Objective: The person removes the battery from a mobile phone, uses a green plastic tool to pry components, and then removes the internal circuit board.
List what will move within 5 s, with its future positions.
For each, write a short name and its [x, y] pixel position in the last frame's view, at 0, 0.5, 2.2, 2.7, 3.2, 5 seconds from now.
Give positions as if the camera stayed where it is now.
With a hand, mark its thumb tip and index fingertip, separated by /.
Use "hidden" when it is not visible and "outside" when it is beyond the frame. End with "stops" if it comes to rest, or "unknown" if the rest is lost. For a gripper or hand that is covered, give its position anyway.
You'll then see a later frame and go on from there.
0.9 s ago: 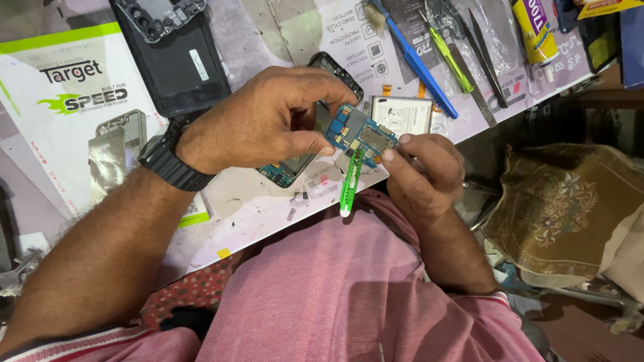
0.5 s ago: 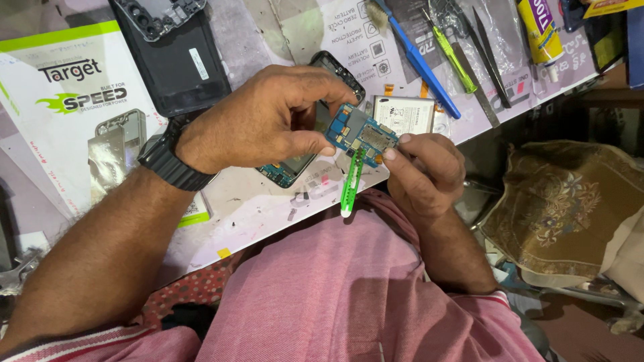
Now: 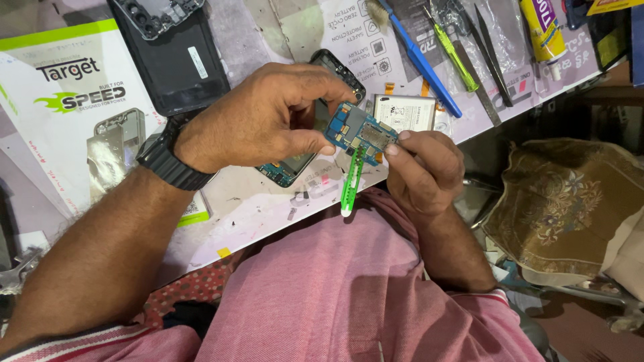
blue phone circuit board: [362, 134] [361, 132] [298, 124] [304, 167] [303, 150] [317, 207]
left hand: [334, 156]/[355, 105] [334, 152]/[359, 96] [257, 150]/[305, 97] [276, 182]/[329, 153] [279, 164]/[328, 143] [292, 220]/[337, 189]

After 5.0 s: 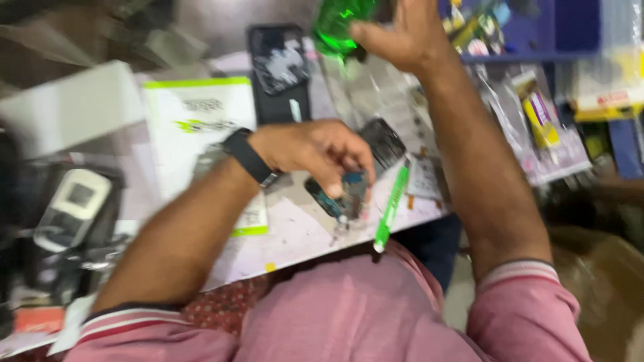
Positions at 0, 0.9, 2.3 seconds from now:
blue phone circuit board: [351, 194] [355, 197] [367, 204]
green spray bottle with black top: [340, 25] [510, 214] [472, 223]
left hand: [332, 198]/[367, 186] [334, 201]/[367, 185] [353, 207]/[385, 196]
right hand: [353, 37]/outside [480, 224]/[537, 149] [443, 201]/[469, 146]

